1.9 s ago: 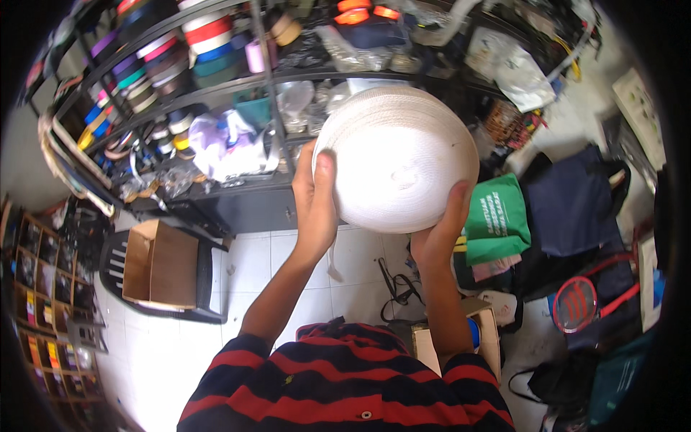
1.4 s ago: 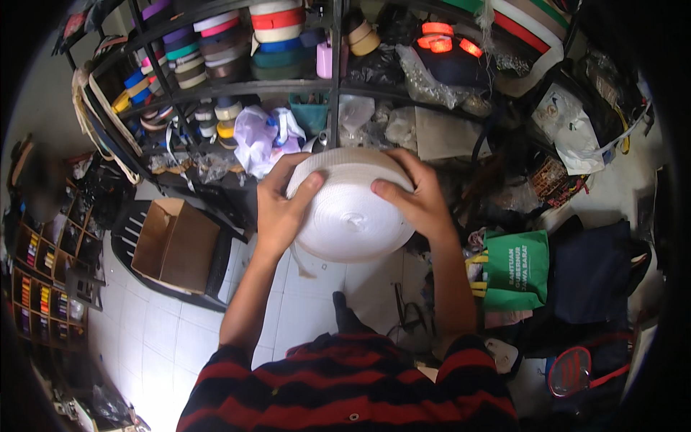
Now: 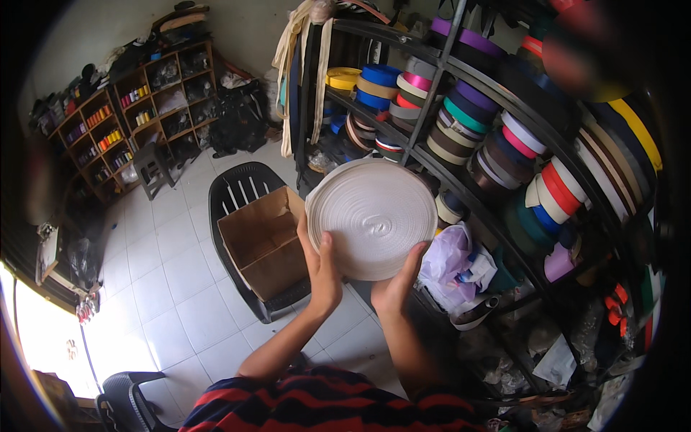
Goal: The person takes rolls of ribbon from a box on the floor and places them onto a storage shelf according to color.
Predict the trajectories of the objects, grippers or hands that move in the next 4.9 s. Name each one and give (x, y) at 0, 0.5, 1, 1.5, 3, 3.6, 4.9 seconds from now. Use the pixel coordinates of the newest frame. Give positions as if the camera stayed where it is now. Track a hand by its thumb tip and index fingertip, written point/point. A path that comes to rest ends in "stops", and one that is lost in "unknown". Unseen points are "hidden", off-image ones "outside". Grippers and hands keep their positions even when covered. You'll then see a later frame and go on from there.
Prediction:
large white webbing roll: (371, 220) (355, 170) (352, 73) (345, 54) (345, 71) (363, 60) (375, 72)
bright blue ribbon roll: (381, 75) (381, 75) (381, 75) (381, 75) (381, 75) (381, 75) (392, 59)
left hand: (323, 233)/(309, 210) (335, 196)/(303, 174) (332, 79)/(333, 78) (332, 53)/(327, 57) (331, 60)/(327, 68) (336, 45)/(341, 52) (356, 57)/(351, 64)
right hand: (425, 244)/(413, 227) (393, 200)/(380, 190) (363, 121)/(382, 108) (353, 136)/(359, 128) (368, 206)/(368, 202) (360, 130)/(363, 126) (377, 52)/(393, 40)

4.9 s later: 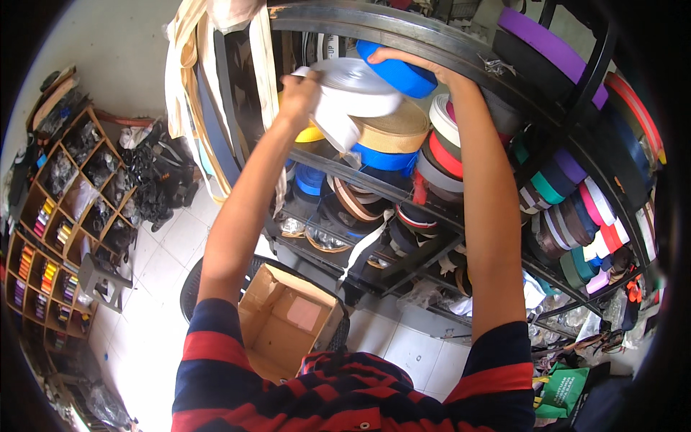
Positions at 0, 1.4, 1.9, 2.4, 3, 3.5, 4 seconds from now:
large white webbing roll: (354, 90) (387, 109) (308, 97) (256, 151) (236, 237) (327, 250) (386, 234)
bright blue ribbon roll: (397, 69) (403, 76) (395, 75) (354, 82) (295, 103) (309, 101) (309, 101)
left hand: (316, 71)/(305, 82) (361, 81)/(350, 90) (265, 72)/(274, 76) (195, 126)/(209, 126) (182, 217)/(185, 197) (303, 258)/(305, 215) (334, 247)/(320, 221)
right hand: (374, 63)/(384, 29) (376, 63)/(381, 57) (367, 67)/(376, 48) (330, 86)/(353, 50) (289, 85)/(298, 68) (338, 255)/(336, 194) (387, 237)/(393, 170)

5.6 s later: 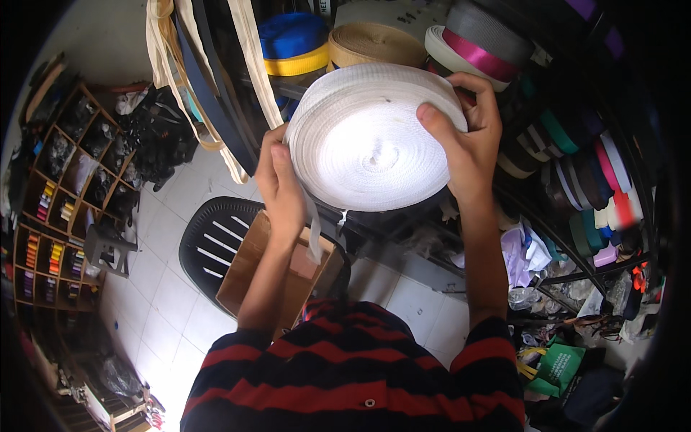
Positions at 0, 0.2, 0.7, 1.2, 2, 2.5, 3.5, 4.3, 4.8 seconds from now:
large white webbing roll: (376, 138) (392, 139) (376, 198) (332, 182) (340, 158) (371, 138) (381, 164) (360, 154) (374, 88)
left hand: (281, 143)/(293, 128) (252, 132)/(264, 131) (336, 218)/(324, 167) (290, 194)/(275, 156) (262, 176)/(269, 151) (262, 150)/(278, 142) (348, 152)/(334, 105) (313, 124)/(291, 83) (302, 109)/(281, 86)
right hand: (418, 108)/(444, 76) (424, 113)/(454, 77) (367, 195)/(367, 128) (370, 199)/(392, 149) (380, 196)/(405, 156) (422, 172)/(431, 146) (405, 168)/(406, 120) (400, 129)/(395, 107) (438, 104)/(425, 92)

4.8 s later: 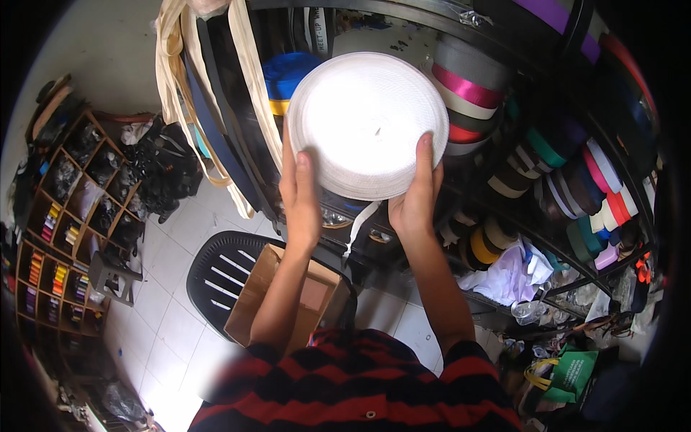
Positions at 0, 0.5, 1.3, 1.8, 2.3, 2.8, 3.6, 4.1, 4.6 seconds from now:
large white webbing roll: (368, 126) (351, 63) (362, 71) (358, 69) (371, 63) (367, 67) (370, 70) stops
left hand: (304, 150)/(284, 127) (318, 52)/(309, 55) (325, 64)/(307, 70) (320, 84)/(313, 62) (364, 89)/(369, 70) (367, 85)/(360, 68) (382, 94)/(388, 76) (325, 65)/(324, 52) (259, 66)/(256, 84)
right hand: (427, 137)/(416, 124) (377, 107)/(380, 110) (397, 89)/(398, 77) (352, 94)/(367, 78) (373, 91)/(377, 75) (389, 94)/(393, 82) (398, 100)/(407, 79) (398, 109)/(413, 87) (323, 138)/(330, 114)

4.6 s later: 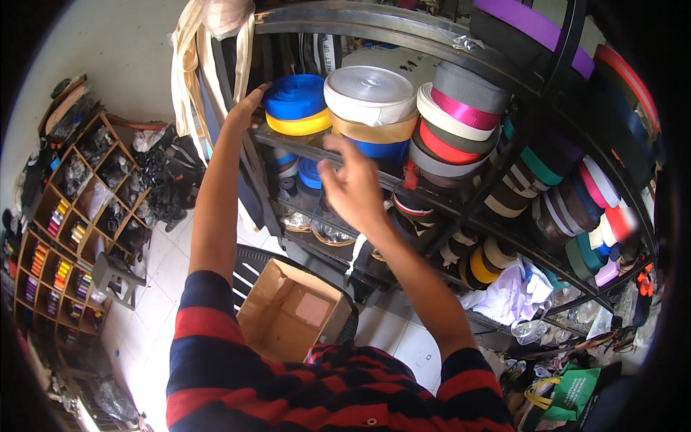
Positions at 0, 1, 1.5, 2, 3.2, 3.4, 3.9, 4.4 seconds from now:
bright blue ribbon roll: (295, 96) (290, 97) (300, 97) (299, 99) (376, 76) stops
left hand: (273, 85)/(269, 102) (270, 86)/(261, 101) (286, 78)/(276, 94) (277, 80)/(280, 91) (332, 43)/(333, 56) (336, 50)/(347, 67) (308, 79)/(303, 77) (306, 119)/(297, 105)
right hand: (330, 158)/(337, 136) (306, 154)/(315, 128) (380, 133)/(386, 113) (375, 140)/(386, 112) (372, 154)/(383, 112) (375, 150)/(391, 111) (410, 188)/(424, 154) (441, 298)/(447, 282)

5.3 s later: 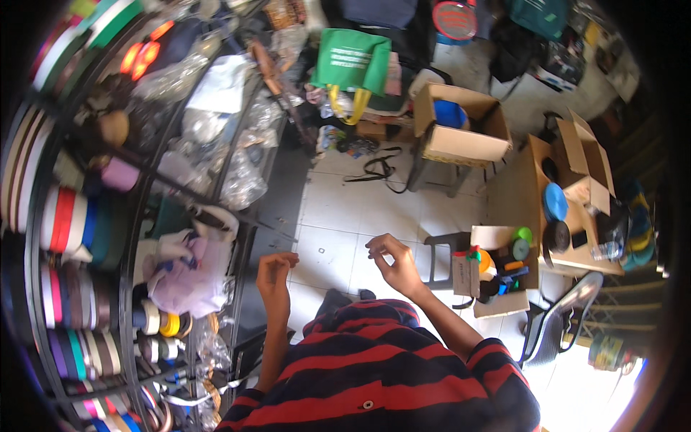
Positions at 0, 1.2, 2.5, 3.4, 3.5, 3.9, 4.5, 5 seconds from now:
large dark blue webbing roll: (449, 113) (449, 113) (457, 81) (421, 58) (413, 60) (378, 82) (341, 105) (320, 105)
left hand: (287, 263)/(285, 263) (397, 102)/(399, 103) (457, 77)/(452, 63) (408, 51)/(396, 41) (399, 56)/(387, 43) (339, 78)/(331, 73) (334, 110)/(312, 98) (288, 106)/(280, 103)
right hand: (376, 255)/(373, 251) (459, 127)/(463, 127) (464, 87)/(461, 80) (430, 53)/(419, 42) (423, 57)/(411, 45) (388, 77)/(374, 64) (350, 98)/(326, 84) (320, 95)/(298, 80)

